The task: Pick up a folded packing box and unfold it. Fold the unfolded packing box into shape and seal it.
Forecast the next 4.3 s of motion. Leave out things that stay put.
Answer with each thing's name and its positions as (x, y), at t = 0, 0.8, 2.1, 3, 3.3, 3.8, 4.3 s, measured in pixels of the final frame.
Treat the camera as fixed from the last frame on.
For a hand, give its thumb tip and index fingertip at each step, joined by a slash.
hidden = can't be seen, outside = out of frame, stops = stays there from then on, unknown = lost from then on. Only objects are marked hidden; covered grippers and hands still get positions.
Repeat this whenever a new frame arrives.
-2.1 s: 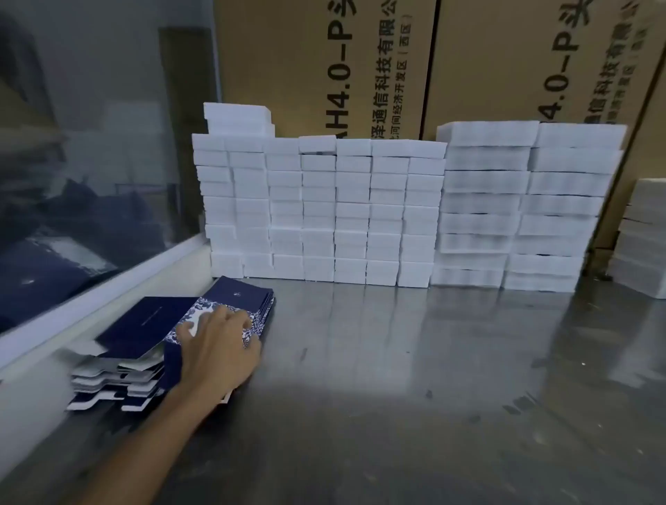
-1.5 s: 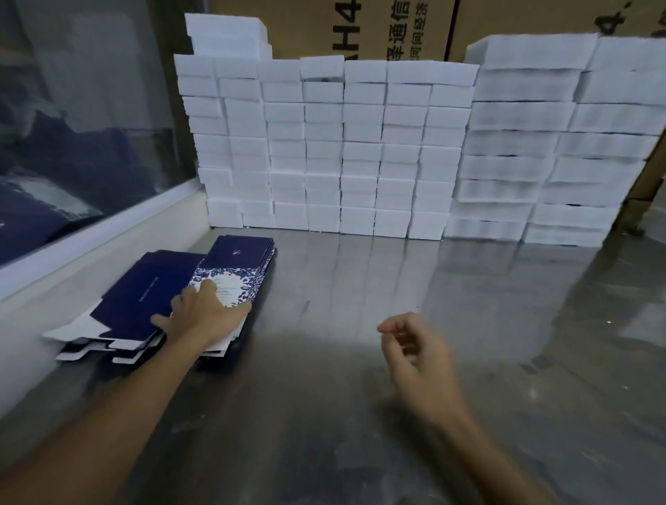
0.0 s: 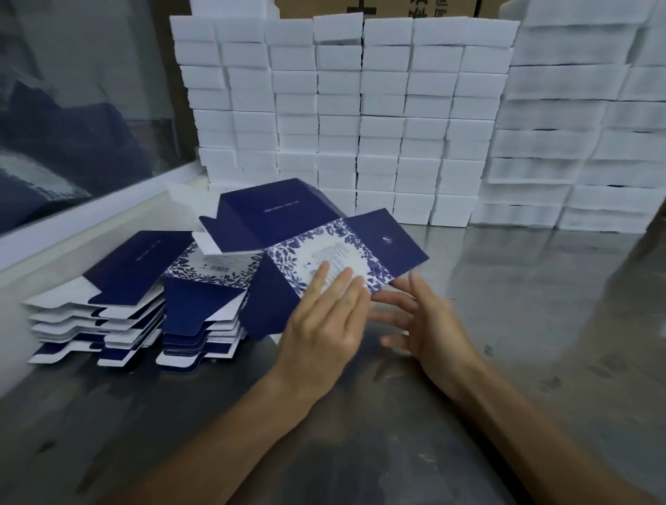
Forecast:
navy floral packing box: (297, 248) (398, 279) (367, 268) (377, 263) (380, 264) (359, 260) (385, 264)
left hand: (347, 297)/(358, 288) (335, 260)/(310, 236) (295, 232)/(341, 244) (318, 257)/(329, 276) (315, 257)/(335, 273) (301, 259)/(315, 267) (352, 281)/(342, 302)
right hand: (400, 271)/(376, 282) (459, 277)/(449, 271) (434, 252)/(416, 241) (456, 261)/(459, 256) (467, 280)/(447, 272) (395, 297)/(406, 262) (429, 271)/(436, 267)

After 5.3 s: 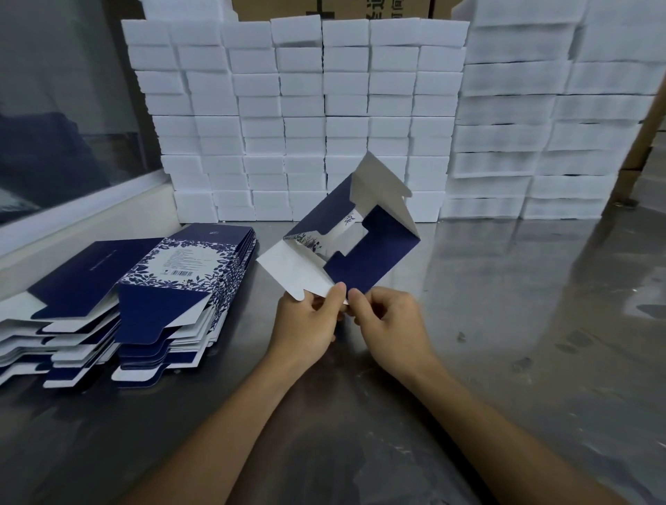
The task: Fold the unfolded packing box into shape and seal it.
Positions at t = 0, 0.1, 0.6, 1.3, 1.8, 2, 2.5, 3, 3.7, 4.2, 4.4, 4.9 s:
navy floral packing box: (349, 235) (350, 235) (349, 240) (351, 248) (353, 259) (349, 263) (329, 262) (346, 274) (341, 272) (343, 272) (354, 273) (359, 281)
left hand: (337, 283)/(348, 299) (341, 284)/(350, 301) (332, 285)/(346, 308) (325, 292)/(335, 296) (320, 293)/(318, 296) (327, 283)/(310, 257) (318, 246)/(296, 253) (335, 251)/(313, 262) (331, 253)/(308, 259) (330, 252)/(309, 260) (336, 260)/(322, 261) (328, 270)/(313, 288)
right hand: (353, 289)/(349, 319) (355, 289)/(352, 318) (384, 264)/(375, 297) (410, 261)/(397, 290) (412, 258)/(413, 248) (409, 257)/(400, 234) (380, 267)/(372, 247) (398, 264)/(396, 278) (374, 293)/(375, 298) (364, 301)/(390, 261) (385, 262)/(392, 237) (402, 250)/(393, 257)

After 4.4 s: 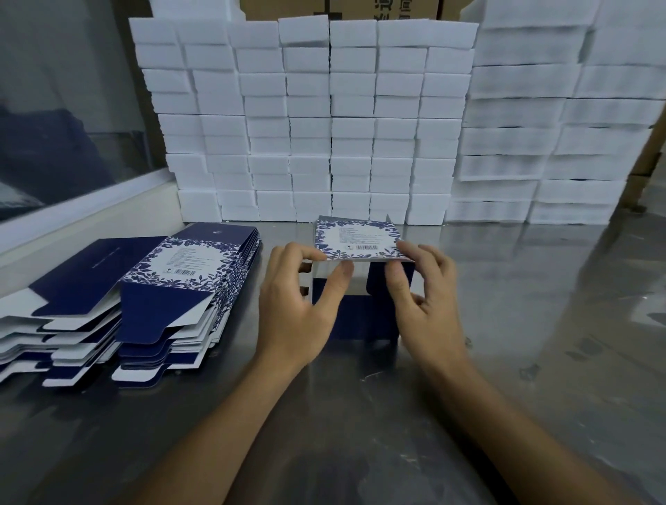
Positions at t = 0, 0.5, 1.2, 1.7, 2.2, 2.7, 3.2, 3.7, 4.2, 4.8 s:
left hand: (342, 262)/(328, 262) (333, 272)/(317, 289) (334, 285)/(305, 313) (335, 301)/(308, 324) (339, 307)/(320, 299) (325, 266)/(326, 248) (334, 266)/(338, 260) (325, 264)/(327, 259) (323, 266)/(319, 250) (346, 309)/(309, 240)
right hand: (392, 265)/(398, 239) (410, 252)/(400, 259) (403, 258)/(396, 245) (405, 257)/(399, 243) (414, 254)/(400, 244) (400, 265)/(388, 251) (356, 267)/(343, 263) (374, 267)/(370, 265) (391, 264)/(386, 256) (358, 309)/(392, 247)

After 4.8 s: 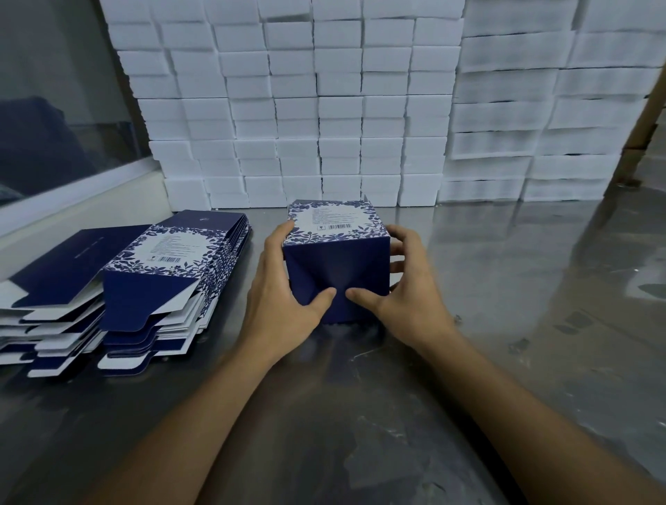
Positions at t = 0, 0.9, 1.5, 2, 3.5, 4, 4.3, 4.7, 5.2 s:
navy floral packing box: (336, 258) (336, 226) (337, 254) (341, 254) (334, 235) (336, 236) (330, 234) (336, 238) (341, 247)
left hand: (334, 290)/(292, 221) (336, 266)/(299, 228) (281, 266)/(283, 251) (323, 268)/(282, 235) (340, 296)/(296, 275) (347, 300)/(301, 276) (345, 294)/(300, 270) (347, 294)/(305, 271) (347, 304)/(308, 284)
right hand: (346, 290)/(379, 226) (368, 242)/(379, 242) (365, 284)/(376, 263) (373, 271)/(369, 242) (390, 230)/(424, 201) (392, 234)/(433, 190) (372, 237)/(378, 289) (368, 259)/(383, 298) (389, 261)/(403, 288)

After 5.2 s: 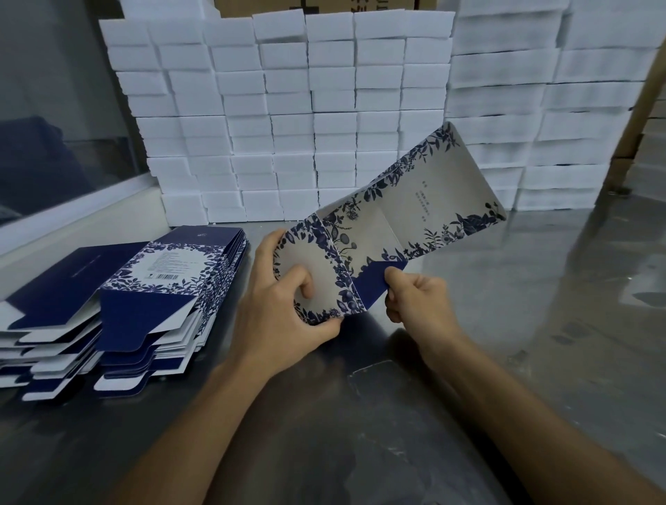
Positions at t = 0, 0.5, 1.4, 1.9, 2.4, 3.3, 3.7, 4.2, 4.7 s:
navy floral packing box: (338, 262) (343, 258) (355, 285) (335, 284) (341, 260) (337, 255) (336, 259) (336, 261) (335, 271)
left hand: (345, 319)/(305, 300) (351, 320)/(310, 297) (298, 268)/(294, 217) (282, 252)/(282, 222) (295, 264)/(309, 286) (283, 266)/(273, 300) (269, 262)/(268, 287) (269, 243)/(292, 252) (276, 236)/(271, 246)
right hand: (386, 274)/(400, 302) (409, 258)/(401, 289) (404, 234)/(379, 249) (389, 240)/(365, 256) (389, 237)/(384, 231) (366, 263)/(386, 226) (366, 255)/(382, 230) (380, 247)/(396, 259) (380, 247)/(367, 262)

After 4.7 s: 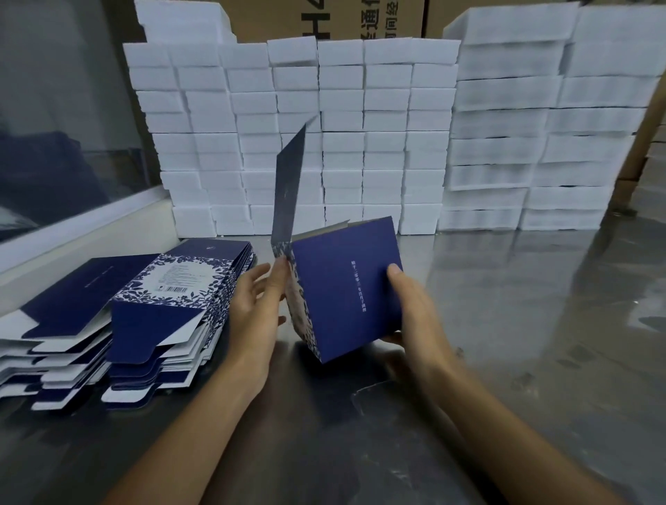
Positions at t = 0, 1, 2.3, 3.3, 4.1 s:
navy floral packing box: (341, 288) (360, 300) (356, 300) (353, 299) (349, 298)
left hand: (285, 254)/(279, 262) (311, 262)/(318, 279) (321, 275)/(328, 266) (341, 293)/(301, 239) (339, 288)/(335, 249)
right hand: (386, 266)/(373, 281) (391, 254)/(387, 265) (382, 272)/(376, 269) (371, 287)/(402, 254) (348, 286)/(357, 271)

